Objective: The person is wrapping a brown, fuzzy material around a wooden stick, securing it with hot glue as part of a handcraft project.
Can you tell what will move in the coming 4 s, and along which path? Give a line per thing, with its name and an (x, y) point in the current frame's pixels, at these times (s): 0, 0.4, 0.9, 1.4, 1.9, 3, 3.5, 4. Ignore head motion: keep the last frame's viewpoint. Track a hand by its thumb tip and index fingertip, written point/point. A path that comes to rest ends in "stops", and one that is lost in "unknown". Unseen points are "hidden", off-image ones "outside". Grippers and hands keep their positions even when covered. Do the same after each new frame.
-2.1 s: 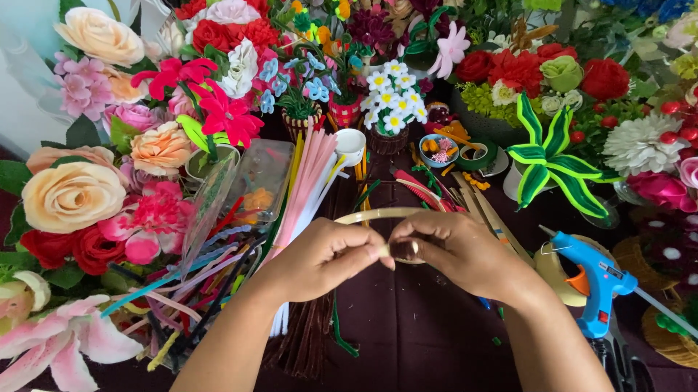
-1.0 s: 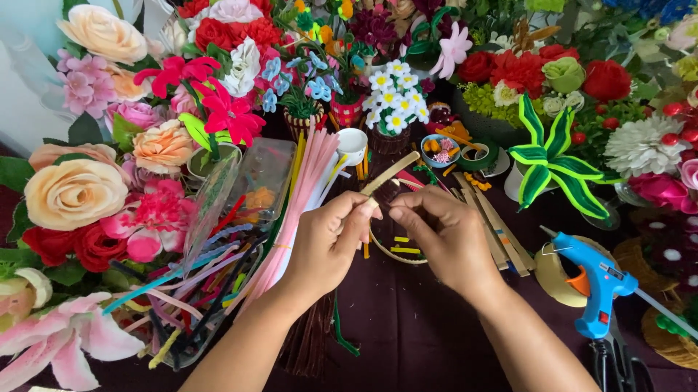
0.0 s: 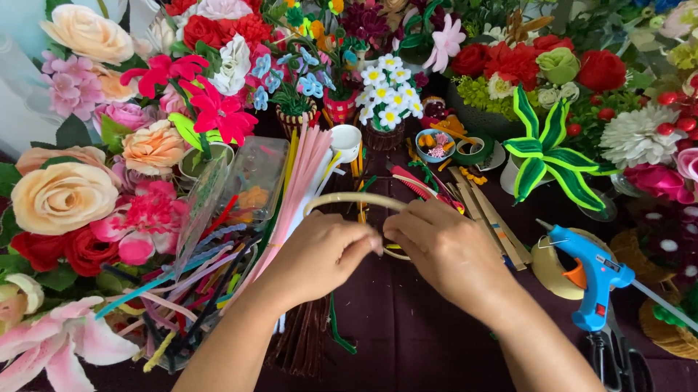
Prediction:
curved wooden strip: (327, 198) (342, 185) (349, 202) (327, 216) (336, 183) (339, 230) (338, 184) (398, 173)
brown pipe cleaner: (390, 224) (378, 195) (394, 231) (391, 261) (376, 195) (405, 267) (382, 209) (412, 179)
left hand: (373, 237)/(366, 259) (361, 201)/(371, 216) (373, 225)/(368, 260) (373, 261)/(361, 282) (356, 203)/(370, 219) (380, 268)/(380, 292) (371, 210)/(376, 226) (389, 192)/(401, 214)
right hand: (393, 233)/(390, 228) (380, 212)/(379, 215) (393, 232)/(376, 231) (388, 248)/(389, 249) (375, 217)/(380, 228) (397, 252)/(393, 248) (388, 214)/(390, 214) (403, 196)/(396, 202)

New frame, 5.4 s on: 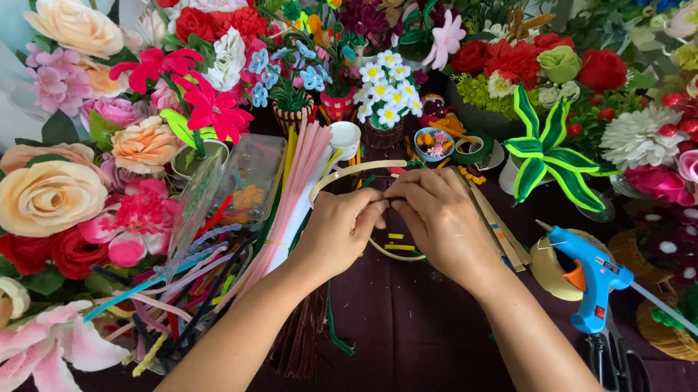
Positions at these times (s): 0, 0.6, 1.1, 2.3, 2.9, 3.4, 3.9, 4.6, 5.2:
curved wooden strip: (327, 180) (340, 184) (348, 185) (373, 180) (409, 149) (377, 173) (347, 180) (381, 176) (383, 205)
brown pipe cleaner: (388, 198) (397, 192) (396, 196) (396, 192) (400, 178) (398, 181) (400, 186) (396, 180) (390, 172)
left hand: (381, 205)/(392, 209) (383, 202)/(392, 207) (383, 205)/(390, 210) (377, 206)/(389, 210) (396, 209)/(405, 200) (403, 211)/(404, 197) (397, 218)/(402, 205) (395, 210)/(397, 201) (389, 208)/(392, 199)
right hand: (395, 202)/(390, 195) (388, 194)/(399, 191) (388, 197)/(388, 192) (391, 197)/(389, 185) (404, 186)/(406, 161) (398, 192)/(402, 162) (400, 196)/(403, 167) (411, 179)/(412, 163) (627, 302)/(634, 304)

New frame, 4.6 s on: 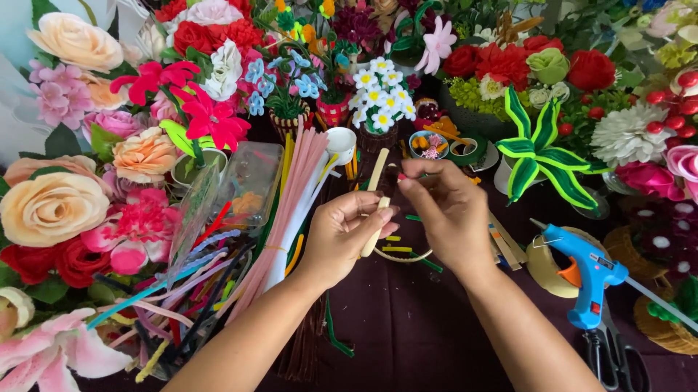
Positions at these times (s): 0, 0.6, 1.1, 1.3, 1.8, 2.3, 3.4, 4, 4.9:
curved wooden strip: (375, 180) (377, 207) (388, 207) (387, 206) (390, 209) (391, 210) (373, 194) stops
brown pipe cleaner: (389, 183) (383, 175) (393, 184) (394, 184) (397, 186) (399, 189) (408, 201) stops
blue hot glue gun: (588, 267) (588, 267) (590, 264) (591, 267) (589, 266) (593, 265) (472, 276) stops
left hand: (389, 212)/(392, 203) (383, 210)/(386, 202) (390, 219)/(395, 207) (391, 218)/(396, 208) (395, 220)/(398, 211) (396, 222)/(401, 214) (406, 235)/(411, 222) stops
right hand: (404, 181)/(405, 166) (619, 297)/(626, 299) (593, 285)/(568, 302) (588, 288)/(567, 299) (587, 286)/(561, 308) (587, 290)/(571, 275) (465, 311)/(487, 268) (463, 309)/(486, 261) (466, 307)/(475, 267)

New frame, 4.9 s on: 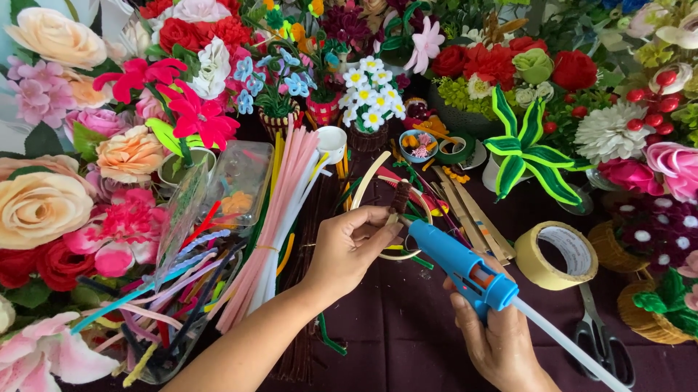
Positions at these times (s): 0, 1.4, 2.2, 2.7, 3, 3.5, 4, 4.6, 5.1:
curved wooden strip: (361, 188) (355, 183) (360, 185) (371, 184) (369, 189) (312, 182) (315, 183) (338, 188) (326, 187)
blue hot glue gun: (462, 269) (609, 264) (581, 257) (584, 260) (580, 265) stops
left hand: (398, 231)/(402, 218) (396, 230)/(397, 214) (396, 232)/(399, 218) (398, 231)/(400, 221) (400, 234)/(403, 220) (379, 217)/(386, 208) stops
right hand: (456, 301)/(464, 261) (611, 273)/(608, 305) (575, 262)/(591, 318) (584, 278)/(600, 327) (504, 253)/(498, 243) (386, 203)/(385, 184) (382, 207)/(383, 187) (394, 205)/(394, 186) (384, 215)/(386, 187)

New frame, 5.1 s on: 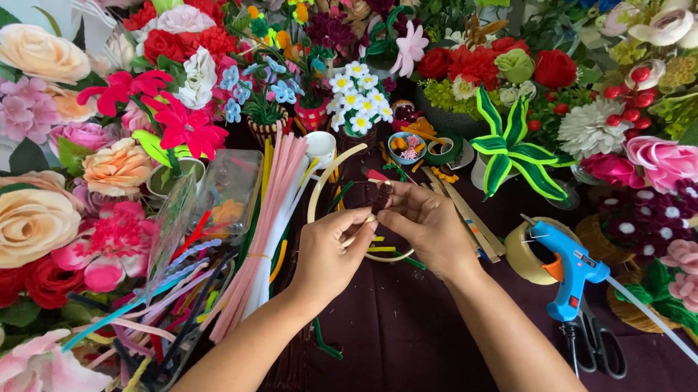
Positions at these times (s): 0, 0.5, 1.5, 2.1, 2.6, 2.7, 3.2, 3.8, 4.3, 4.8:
curved wooden strip: (315, 194) (327, 191) (323, 154) (310, 179) (305, 173) (304, 172) (302, 147) (325, 163) (315, 154) (320, 156)
brown pipe cleaner: (381, 199) (380, 196) (324, 153) (362, 195) (352, 190) (349, 186) (315, 169) (324, 173) stops
brown pipe cleaner: hidden hidden hidden (275, 337) (275, 390) (286, 375) (333, 316) (372, 265) (350, 257) (351, 274)
left hand: (369, 224)/(374, 211) (370, 225)/(378, 213) (330, 186)/(330, 174) (355, 216)/(354, 199) (346, 210)/(346, 198) (343, 209)/(344, 196) (323, 195)/(320, 178) (362, 207)/(330, 179) (343, 200)/(315, 178) (345, 203)/(318, 182)
right hand: (374, 219)/(374, 191) (377, 214)/(374, 186) (306, 301)/(299, 311) (306, 331)/(310, 332) (349, 367)/(338, 361) (481, 308)/(474, 302) (455, 161)/(447, 183) (375, 201)/(364, 214) (377, 200)/(366, 195) (399, 187)/(402, 186)

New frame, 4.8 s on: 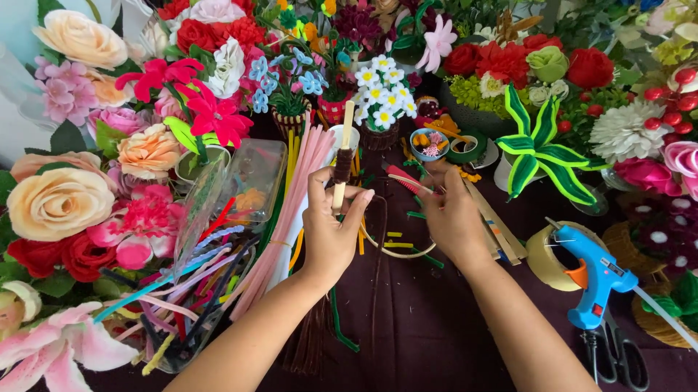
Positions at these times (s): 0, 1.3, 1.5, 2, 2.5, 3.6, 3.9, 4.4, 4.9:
curved wooden strip: (345, 147) (346, 147) (329, 139) (309, 138) (333, 145) (359, 158) (358, 161) (376, 161) (376, 162)
brown pipe cleaner: (342, 166) (327, 156) (300, 149) (319, 143) (345, 154) (373, 167) (377, 171) (383, 175) (385, 177)
brown pipe cleaner: (380, 261) (422, 273) (390, 241) (382, 220) (438, 238) (438, 238) (438, 238) hidden hidden
blue hot glue gun: (597, 268) (597, 268) (597, 268) (597, 268) (597, 268) (495, 229) (449, 240) (441, 240) (439, 241)
left hand: (367, 195)/(342, 173) (369, 191)/(338, 160) (349, 178)/(312, 152) (328, 180)/(328, 150) (354, 191)/(351, 162) (373, 205)/(376, 178) (376, 203)/(379, 175) (379, 208)/(383, 183) (382, 210)/(384, 184)
right hand: (421, 182)/(424, 181) (382, 211)/(377, 232) (388, 230)/(383, 247) (391, 216)/(390, 206) (622, 283)/(638, 293) (487, 257)/(474, 232) (442, 273)/(458, 223) (435, 273)/(446, 242) (434, 273)/(442, 249)

